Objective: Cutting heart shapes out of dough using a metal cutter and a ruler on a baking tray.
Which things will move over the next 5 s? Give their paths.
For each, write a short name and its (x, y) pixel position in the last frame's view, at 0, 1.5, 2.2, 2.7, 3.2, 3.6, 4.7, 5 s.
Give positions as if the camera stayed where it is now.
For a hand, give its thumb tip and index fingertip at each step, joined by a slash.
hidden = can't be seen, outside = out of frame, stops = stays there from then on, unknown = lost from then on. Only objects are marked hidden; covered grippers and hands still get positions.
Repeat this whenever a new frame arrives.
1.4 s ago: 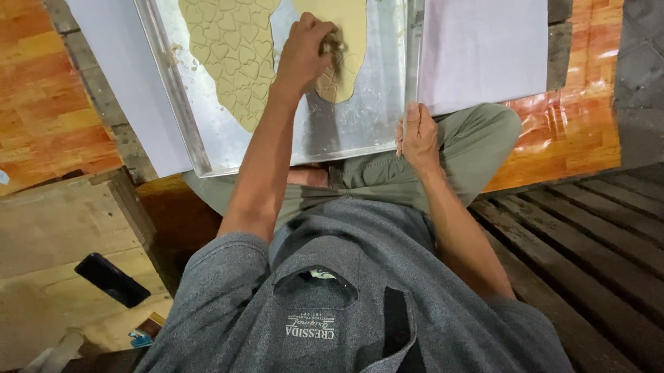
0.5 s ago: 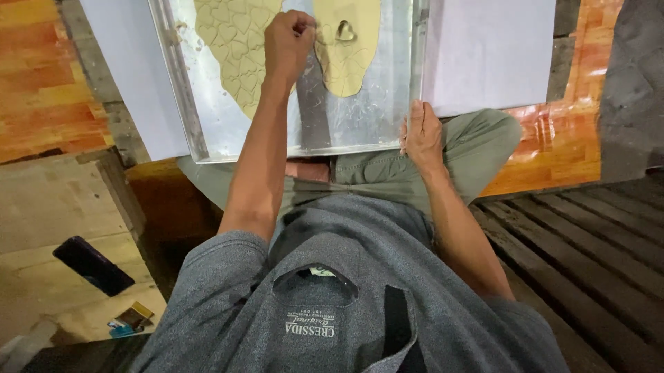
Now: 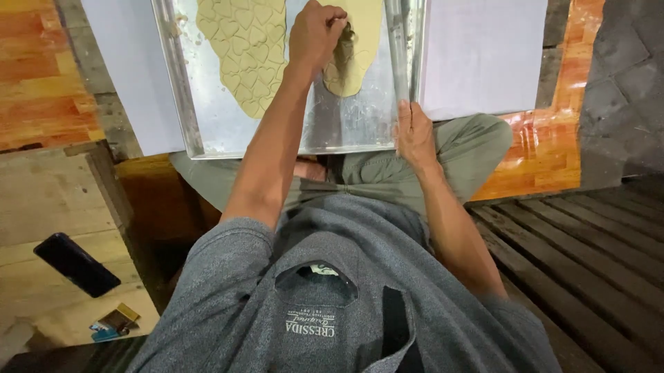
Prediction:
heart-shaped metal cutter: (347, 32) (347, 32) (347, 32) (341, 23) (338, 19) (361, 26) (361, 34) (363, 34)
metal ruler: (398, 48) (351, 30) (359, 30) (425, 46) (432, 59) (433, 61) (429, 61) (418, 59)
left hand: (343, 21)/(344, 17) (331, 32)/(332, 38) (335, 30)/(331, 37) (332, 36)/(337, 7) (344, 34)/(339, 17) (352, 48)/(360, 26) (352, 46)/(356, 28) (354, 48)/(352, 25)
right hand: (403, 103)/(399, 123) (374, 91)/(387, 101) (378, 92)/(389, 102) (415, 95)/(407, 107) (424, 99)/(413, 113) (425, 98)/(412, 111) (422, 96)/(410, 110) (412, 97)/(410, 114)

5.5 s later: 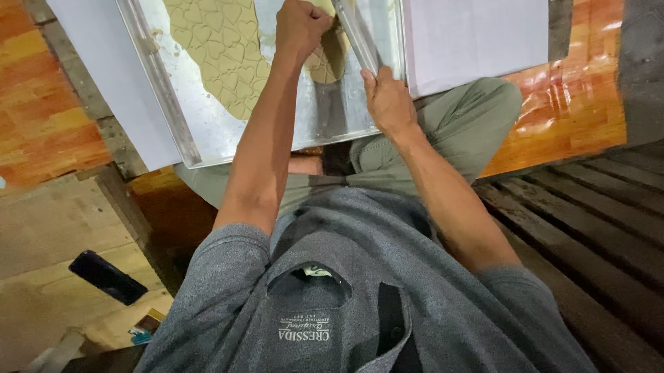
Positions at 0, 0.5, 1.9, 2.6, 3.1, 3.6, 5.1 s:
heart-shaped metal cutter: hidden hidden (338, 20) hidden hidden hidden outside
metal ruler: (353, 28) (351, 31) (407, 30) (406, 33) (407, 34) (401, 34) (369, 18)
left hand: (328, 22)/(326, 24) (320, 19)/(317, 23) (331, 32)/(333, 12) unknown
right hand: (367, 72)/(379, 86) (365, 73)/(381, 80) (402, 69)/(395, 85) (403, 65)/(395, 84) (404, 65)/(395, 82) (398, 64)/(393, 86) (373, 66)/(381, 79)

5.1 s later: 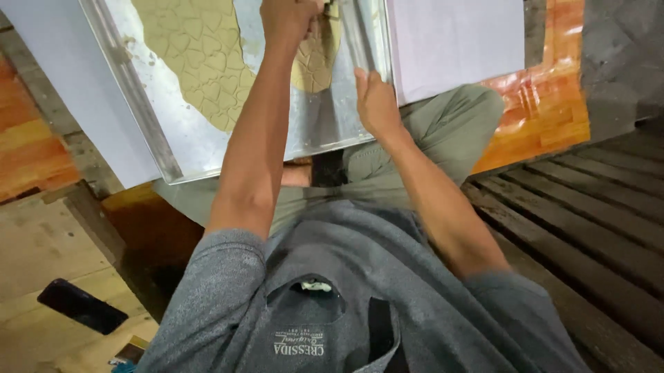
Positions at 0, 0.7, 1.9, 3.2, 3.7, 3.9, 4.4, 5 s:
heart-shaped metal cutter: (328, 6) (329, 13) (305, 20) hidden hidden hidden hidden (313, 19)
metal ruler: (354, 29) (362, 35) (405, 43) (345, 38) (336, 39) (339, 40) (334, 36) (356, 33)
left hand: outside (323, 28)/(318, 4) (309, 31)/(303, 11) unknown
right hand: (359, 76)/(367, 89) (364, 83)/(372, 95) (400, 72)/(388, 91) (352, 79)/(364, 93) (348, 81)/(362, 92) (348, 81)/(364, 91) (349, 79)/(363, 90) (363, 85)/(372, 100)

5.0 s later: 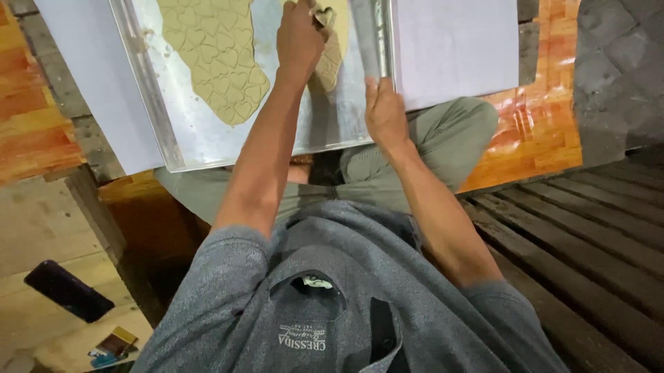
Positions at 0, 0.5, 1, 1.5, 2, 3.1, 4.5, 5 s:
heart-shaped metal cutter: (325, 19) (285, 9) (298, 15) (307, 17) (307, 17) (307, 17) hidden hidden
metal ruler: (366, 33) (401, 42) (387, 46) (346, 42) (336, 45) (341, 44) (307, 40) (315, 53)
left hand: (325, 31)/(315, 9) (297, 19)/outside (302, 28)/(294, 6) (297, 6)/(286, 7) (298, 11)/(290, 11) (292, 19)/(288, 17) (277, 40)/(265, 10) (279, 41)/(271, 16)
right hand: (370, 83)/(377, 98) (395, 91)/(391, 108) (387, 93)/(389, 110) (359, 85)/(368, 91) (350, 87)/(361, 93) (359, 86)/(367, 101) (338, 104)/(348, 110) (341, 104)/(352, 113)

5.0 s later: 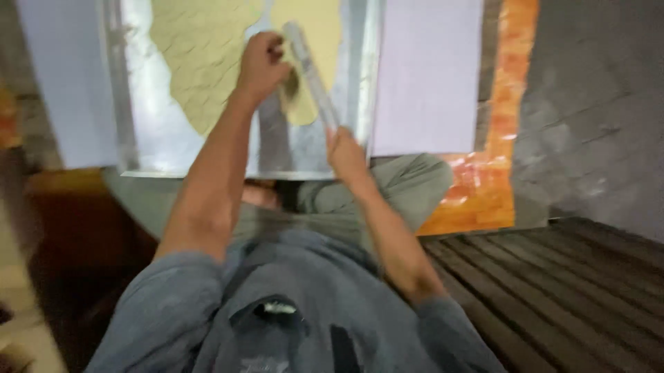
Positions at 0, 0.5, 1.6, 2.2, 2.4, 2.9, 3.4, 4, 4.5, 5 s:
heart-shaped metal cutter: hidden (300, 43) (291, 28) (280, 27) (282, 30) (288, 30) (291, 23) hidden hidden (291, 29)
metal ruler: (311, 78) (363, 78) (369, 79) (371, 80) (370, 79) (364, 78) (318, 62) (317, 63) (312, 68) (363, 74)
left hand: (278, 59)/(277, 36) (299, 53)/(297, 33) (294, 33)/(286, 26) (291, 39)/(284, 23) (292, 42)/(282, 20) (297, 36)/(285, 17) (279, 22)/(277, 25) (275, 26)/(271, 35) (280, 37)/(284, 34) (295, 40)/(289, 25)
right hand: (327, 129)/(335, 138) (355, 133)/(347, 140) (360, 130)/(352, 140) (361, 130)/(354, 140) (360, 129)/(353, 136) (357, 129)/(352, 141) (332, 113)/(341, 126) (332, 116)/(343, 129) (332, 119)/(344, 129) (359, 130)/(356, 140)

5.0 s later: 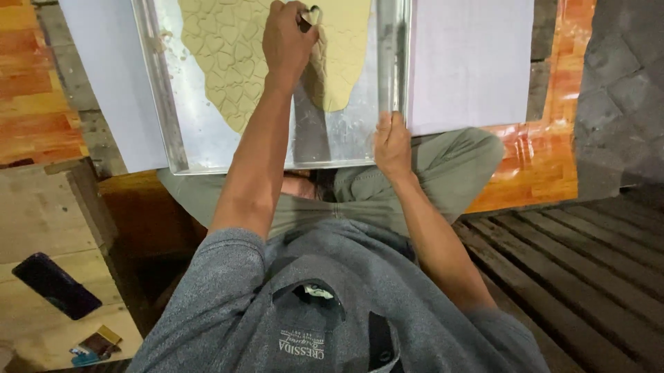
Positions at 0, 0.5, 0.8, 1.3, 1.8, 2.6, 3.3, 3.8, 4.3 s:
heart-shaped metal cutter: (309, 18) (330, 13) (330, 11) (333, 17) (328, 16) (329, 16) (331, 11) hidden hidden
metal ruler: (387, 56) (384, 57) (381, 56) (363, 57) (363, 57) (361, 56) (357, 56) stops
left hand: (314, 29)/(306, 13) (335, 28)/(328, 0) (324, 26)/(313, 1) (317, 16)/(315, 18) (333, 31)/(320, 18) (332, 30)/(325, 0) (317, 13)/(315, 11) (320, 6)/(312, 13) (315, 8)/(309, 14)
right hand: (385, 116)/(383, 127) (384, 116)/(383, 126) (382, 115)/(384, 129) (373, 113)/(379, 125) (373, 112)/(378, 123) (370, 112)/(377, 125) (369, 113)/(377, 124) stops

